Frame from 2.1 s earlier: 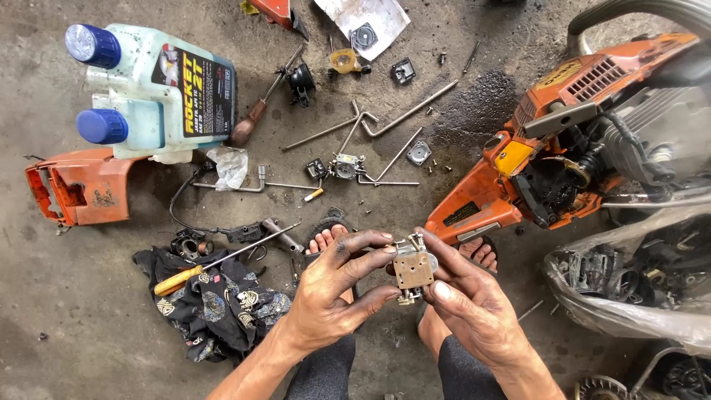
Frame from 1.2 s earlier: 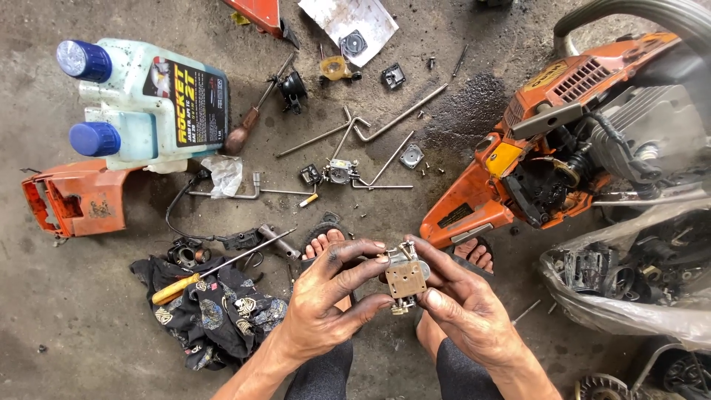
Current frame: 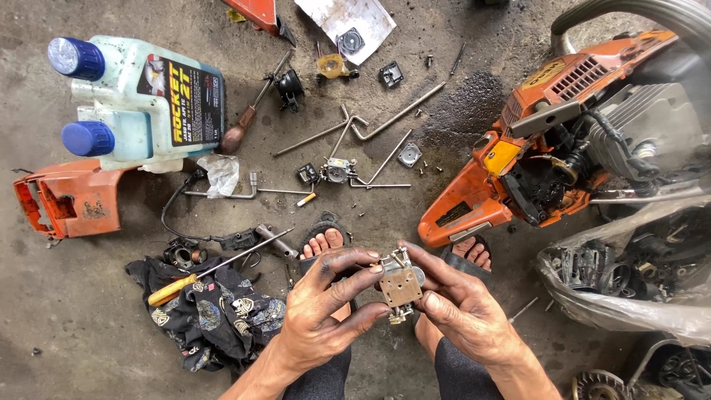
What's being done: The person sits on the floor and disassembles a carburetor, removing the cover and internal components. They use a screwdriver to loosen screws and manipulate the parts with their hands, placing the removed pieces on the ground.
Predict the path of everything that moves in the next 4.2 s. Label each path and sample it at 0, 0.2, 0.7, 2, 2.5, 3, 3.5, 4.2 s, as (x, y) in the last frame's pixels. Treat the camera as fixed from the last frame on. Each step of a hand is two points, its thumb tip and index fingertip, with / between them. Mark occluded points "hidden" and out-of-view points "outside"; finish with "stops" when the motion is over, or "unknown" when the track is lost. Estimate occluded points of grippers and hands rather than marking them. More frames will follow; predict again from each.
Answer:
metal carburetor body: (400, 284) (403, 282) (447, 248) (412, 237) (411, 240) (413, 240) (411, 242) (405, 245)
square metal carburetor cover: (307, 174) (307, 174) (307, 174) (329, 229) (339, 242) (341, 240) (342, 247) (389, 249)
left hand: (384, 307)/(378, 272) (386, 309)/(374, 263) (282, 203)/(279, 183) (307, 218)/(343, 213) (305, 226)/(346, 222) (321, 242)/(352, 227) (323, 250)/(341, 244) (388, 272)/(372, 249)
right hand: (427, 300)/(403, 247) (432, 295)/(404, 244) (473, 250)/(455, 224) (439, 227)/(414, 207) (438, 230)/(415, 211) (438, 232)/(414, 210) (436, 233)/(412, 213) (438, 235)/(408, 216)

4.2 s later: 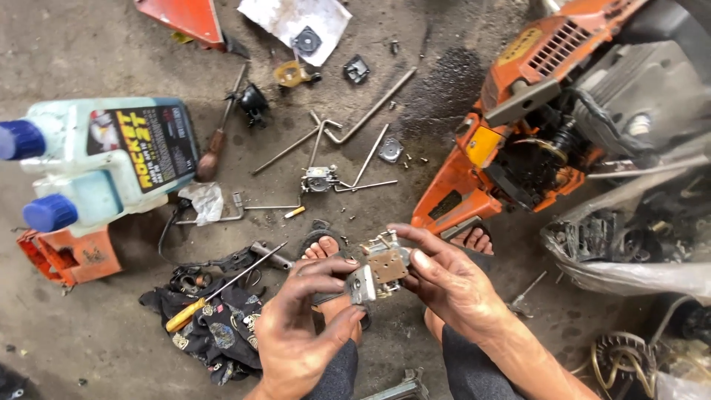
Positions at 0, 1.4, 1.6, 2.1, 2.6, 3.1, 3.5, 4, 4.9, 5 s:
metal carburetor body: (387, 263) (387, 266) (388, 267) (386, 263) (388, 265) (387, 265) (383, 262) (386, 268) (403, 262) (409, 260)
square metal carburetor cover: (361, 284) (347, 280) (377, 285) (392, 275) (392, 272) (392, 270) (392, 270) (396, 276) (403, 260) (409, 259)
left hand: (363, 310)/(342, 291) (335, 302)/(319, 283) (372, 303)/(354, 305) (389, 293)/(373, 297) (387, 290)/(376, 291) (390, 299)/(377, 278) (387, 292)/(370, 271) (384, 297)/(371, 279) (388, 292)/(374, 243) (364, 271)/(363, 242)
right hand: (416, 253)/(389, 229) (418, 259)/(387, 231) (419, 261)/(389, 232) (418, 260)/(386, 232) (415, 260)/(382, 233) (416, 261)/(384, 233) (412, 272)/(390, 234) (402, 305)/(400, 246) (411, 262)/(405, 234) (417, 261)/(409, 238)

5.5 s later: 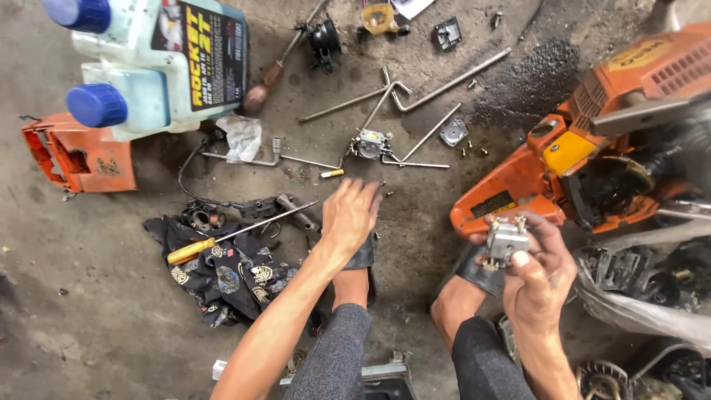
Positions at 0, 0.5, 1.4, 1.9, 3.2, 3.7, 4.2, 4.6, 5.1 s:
metal carburetor body: (507, 241) (531, 241) (526, 239) (544, 239) (531, 251) (487, 254) (474, 231) (495, 232) (537, 243)
square metal carburetor cover: (509, 242) (534, 243) (530, 240) (544, 241) (522, 257) (489, 256) (492, 246) (495, 236) (534, 247)
yellow-handled screwdriver: (226, 238) (226, 238) (226, 238) (226, 238) (226, 238) (226, 238) (232, 237) (229, 236) (230, 266)
black patterned rag: (222, 272) (222, 272) (222, 272) (222, 272) (222, 272) (222, 272) (222, 272) (262, 283) (269, 284)
left hand: (377, 193)/(376, 185) (352, 188)/(349, 182) (447, 125)/(450, 114) (513, 131)/(522, 126) (515, 272)/(530, 264) (474, 278)/(478, 265) (208, 263)/(208, 255) (211, 260)/(211, 236) (230, 301)/(222, 268)
right hand: (515, 252)/(517, 215) (540, 255)/(550, 219) (540, 251)/(545, 216) (561, 254)/(555, 218) (527, 275)/(528, 230) (487, 268)/(496, 230) (474, 242)/(487, 194) (505, 250)/(503, 204) (540, 260)/(539, 226)

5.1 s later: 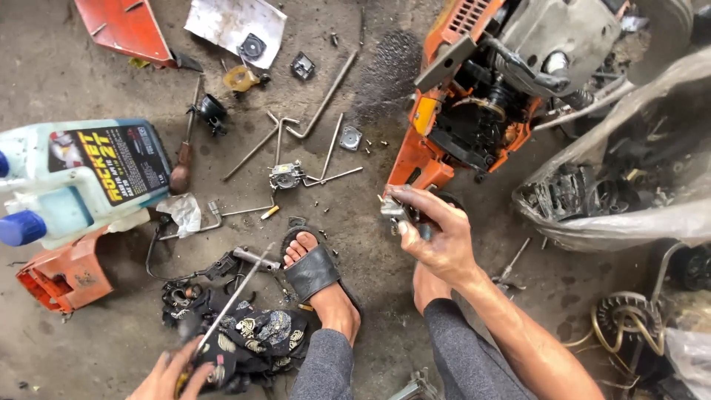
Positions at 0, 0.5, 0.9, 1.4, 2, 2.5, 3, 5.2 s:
metal carburetor body: (394, 209) (390, 209) (391, 211) (382, 212) (374, 212) (372, 212) (379, 203) (425, 262)
square metal carburetor cover: (393, 213) (385, 218) (386, 220) (377, 220) (369, 221) (367, 220) (376, 210) (422, 262)
yellow-handled screwdriver: (209, 333) (296, 331) (301, 329) (299, 321) (294, 323) (291, 335) (274, 343) hidden
black patterned rag: (253, 339) (227, 330) stops
left hand: (213, 366)/(200, 338) (280, 352)/(280, 339) (285, 350)/(286, 334) (288, 335)/(290, 332) (302, 322)/(307, 306) (292, 326)/(284, 358) (269, 346)/(309, 305) unknown
right hand: (400, 222)/(392, 194) (395, 227)/(390, 204) (392, 231)/(390, 206) (384, 229)/(376, 206) (374, 226)/(377, 193) (373, 227)/(378, 191) (380, 221)/(395, 175) (430, 223)/(406, 248)

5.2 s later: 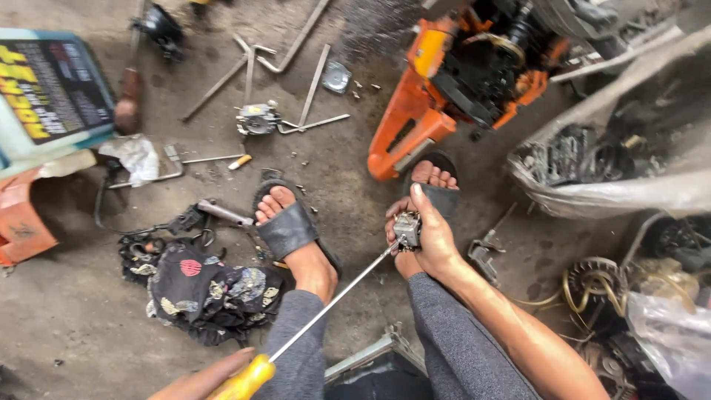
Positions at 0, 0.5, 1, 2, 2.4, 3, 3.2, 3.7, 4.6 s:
metal carburetor body: (408, 230) (427, 239) (438, 234) (301, 206) (345, 178) (314, 95) (308, 90) (331, 90) (342, 84)
square metal carburetor cover: (404, 230) (425, 239) (436, 234) hidden hidden hidden hidden hidden hidden
yellow-handled screwdriver: hidden hidden (325, 343) (155, 321) stops
metal carburetor with yellow label: (258, 119) (258, 119) (258, 119) (258, 119) (257, 125) (190, 93) (175, 83) stops
right hand: (416, 189)/(389, 214) (434, 206)/(413, 227) (441, 206)/(423, 225) (313, 209)/(289, 170) (347, 187)/(343, 154) (320, 107)/(314, 75) (312, 99)/(307, 67) (329, 97)/(328, 71) (359, 104)/(348, 59)

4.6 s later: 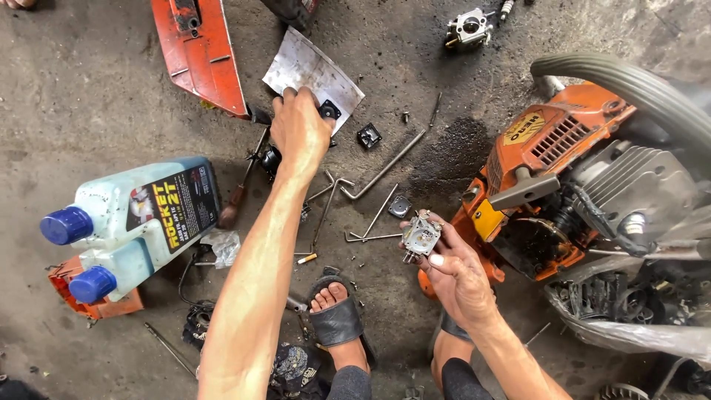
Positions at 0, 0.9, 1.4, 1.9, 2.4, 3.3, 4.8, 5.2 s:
metal carburetor body: (421, 238) (391, 258) (378, 256) (380, 261) (378, 263) (375, 265) (379, 291) (399, 267)
black diaphragm gasket: (329, 111) (343, 263) (371, 267) (379, 268) (377, 269) (376, 272) (379, 294) (399, 269)
left hand: (332, 128)/(315, 113) (328, 269)/(327, 260) (356, 275)/(357, 273) (366, 269)/(363, 268) (365, 272)/(362, 271) (365, 280)/(360, 272) (343, 269)/(345, 276) (320, 188)/(315, 172)
right hand: (436, 260)/(426, 215) (405, 263)/(393, 230) (392, 265)/(380, 229) (393, 268)/(380, 231) (392, 276)/(379, 233) (384, 285)/(376, 236) (385, 293)/(379, 268) (407, 272)/(402, 242)

